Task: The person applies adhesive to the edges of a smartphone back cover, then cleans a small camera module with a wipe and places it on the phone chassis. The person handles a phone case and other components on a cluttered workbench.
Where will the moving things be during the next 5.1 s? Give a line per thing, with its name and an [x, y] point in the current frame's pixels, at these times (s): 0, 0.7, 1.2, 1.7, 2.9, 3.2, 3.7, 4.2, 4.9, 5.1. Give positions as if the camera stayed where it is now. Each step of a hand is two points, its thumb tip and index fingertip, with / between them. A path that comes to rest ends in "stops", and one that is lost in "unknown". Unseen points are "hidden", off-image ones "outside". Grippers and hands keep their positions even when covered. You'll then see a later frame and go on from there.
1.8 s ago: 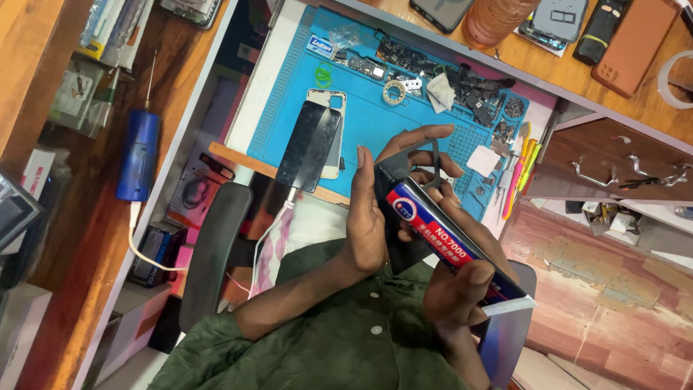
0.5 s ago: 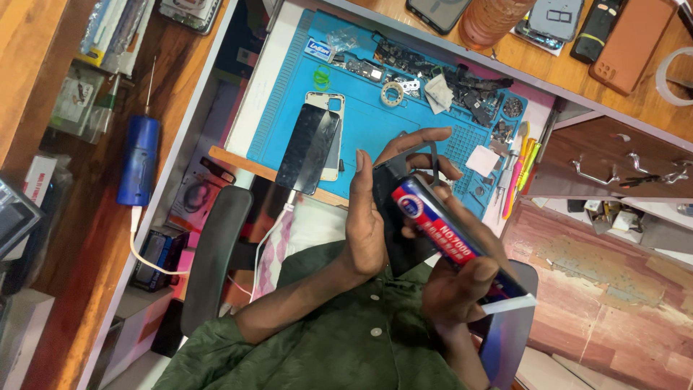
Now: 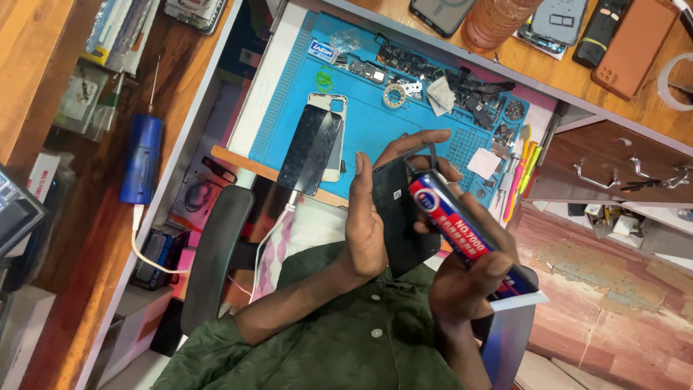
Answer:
black phone back cover: [406, 212] [403, 214] [412, 215] [413, 213] [413, 210] [409, 214] [440, 195] [432, 198] [428, 180] [429, 176]
red and blue glue tube: [471, 241] [464, 242] [488, 237] [480, 239] [481, 225] [518, 230] [545, 190] [549, 197] [440, 238] [439, 234]
left hand: [349, 155]/[437, 134] [350, 153]/[439, 136] [352, 153]/[442, 142] [354, 152]/[445, 137] [354, 145]/[436, 125] [347, 159]/[429, 129] [368, 194]/[404, 119] [432, 159]/[489, 150] [427, 142]/[478, 135] [428, 142]/[479, 136]
right hand: [507, 265]/[473, 200] [499, 274]/[465, 210] [521, 265]/[494, 201] [513, 269]/[488, 199] [514, 247]/[489, 187] [574, 260]/[522, 193] [590, 213]/[536, 168] [596, 226]/[561, 170] [458, 248]/[440, 202] [458, 244]/[439, 199]

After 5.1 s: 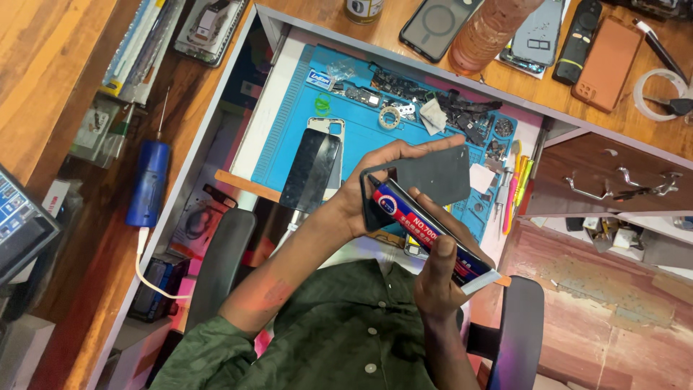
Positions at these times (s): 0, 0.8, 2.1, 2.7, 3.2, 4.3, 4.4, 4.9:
left hand: [417, 151]/[463, 144] [419, 151]/[467, 143] [412, 145]/[460, 139] [410, 145]/[457, 131] [407, 145]/[452, 127] [410, 148]/[458, 129] stops

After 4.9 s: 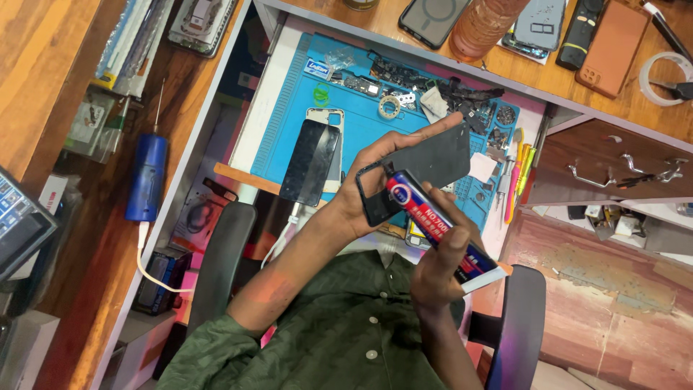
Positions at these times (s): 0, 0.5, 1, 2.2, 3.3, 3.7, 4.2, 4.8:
red and blue glue tube: [440, 225] [448, 222] [451, 222] [467, 221] [454, 225] [477, 218] [467, 221] [489, 215]
right hand: [460, 232]/[444, 193] [470, 226]/[451, 191] [475, 227]/[454, 191] [489, 226]/[468, 190] [477, 232]/[456, 195] [501, 223]/[477, 186] [494, 230]/[470, 192] [512, 219]/[493, 187]

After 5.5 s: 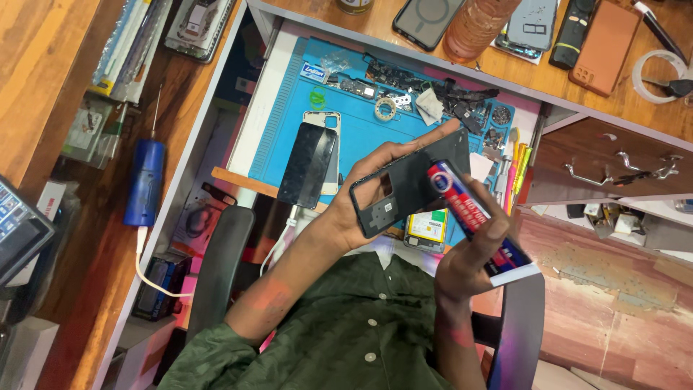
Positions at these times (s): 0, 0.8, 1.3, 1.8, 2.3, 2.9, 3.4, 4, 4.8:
black phone back cover: [410, 182] [410, 183] [409, 183] [406, 184] [406, 185] [405, 187] [405, 187] [399, 188] [409, 208]
red and blue glue tube: [476, 220] [491, 215] [494, 214] [498, 212] [494, 213] [505, 209] [509, 207] [552, 201] [468, 227]
left hand: [398, 142]/[448, 129] [406, 144]/[452, 129] [400, 144]/[450, 129] [403, 148]/[449, 129] [402, 147]/[450, 129] [398, 144]/[448, 129] [396, 145]/[445, 131] [376, 147]/[427, 114] [366, 149]/[430, 113]
right hand: [502, 224]/[479, 187] [513, 216]/[491, 186] [516, 215]/[495, 184] [524, 210]/[501, 181] [516, 216]/[495, 182] [528, 209]/[508, 177] [532, 206]/[515, 176] [596, 217]/[552, 174] [503, 237]/[465, 195]

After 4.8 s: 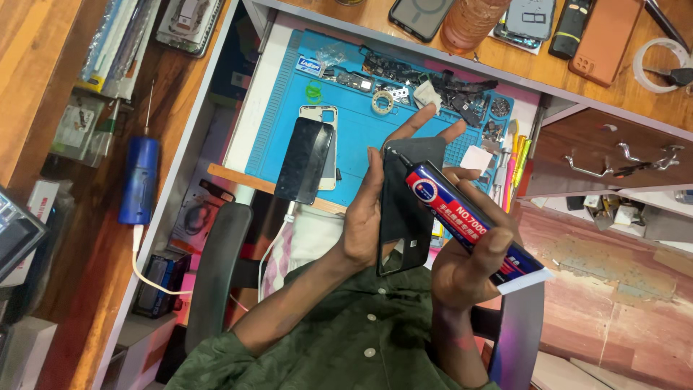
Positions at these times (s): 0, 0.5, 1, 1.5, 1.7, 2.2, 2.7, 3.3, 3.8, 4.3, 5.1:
left hand: [364, 145]/[430, 107] [372, 146]/[431, 113] [374, 149]/[432, 116] [373, 154]/[431, 116] [370, 153]/[431, 113] [371, 156]/[427, 118] [372, 162]/[429, 116] [373, 166]/[427, 114] stops
right hand: [505, 235]/[465, 192] [494, 228]/[464, 184] [499, 229]/[464, 188] [500, 235]/[469, 188] [493, 236]/[462, 190] [503, 238]/[474, 190] [512, 236]/[478, 190] [507, 242]/[475, 195] [511, 237]/[480, 191] stops

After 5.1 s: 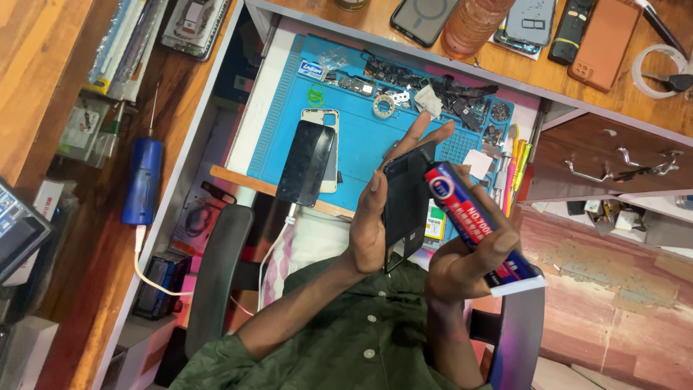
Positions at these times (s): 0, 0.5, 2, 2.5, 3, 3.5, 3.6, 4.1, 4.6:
black phone back cover: [407, 206] [405, 207] [407, 209] [392, 200] [432, 211] [417, 190] [414, 183] [412, 174] [414, 176]
red and blue glue tube: [479, 226] [470, 230] [482, 227] [544, 193] [517, 168] [517, 162] [544, 158] [454, 229] [427, 233]
left hand: [372, 173]/[423, 121] [370, 172]/[421, 115] [368, 173]/[425, 122] [348, 179]/[395, 116] [351, 252]/[340, 165] [397, 144]/[456, 143] [390, 145]/[447, 136] [395, 141]/[446, 125] [398, 143]/[450, 127]
right hand: [512, 239]/[480, 192] [502, 241]/[475, 195] [510, 237]/[484, 196] [585, 222]/[539, 174] [549, 189]/[502, 158] [571, 171]/[512, 130] [598, 175]/[540, 133] [467, 233]/[449, 200] [426, 226]/[418, 197]

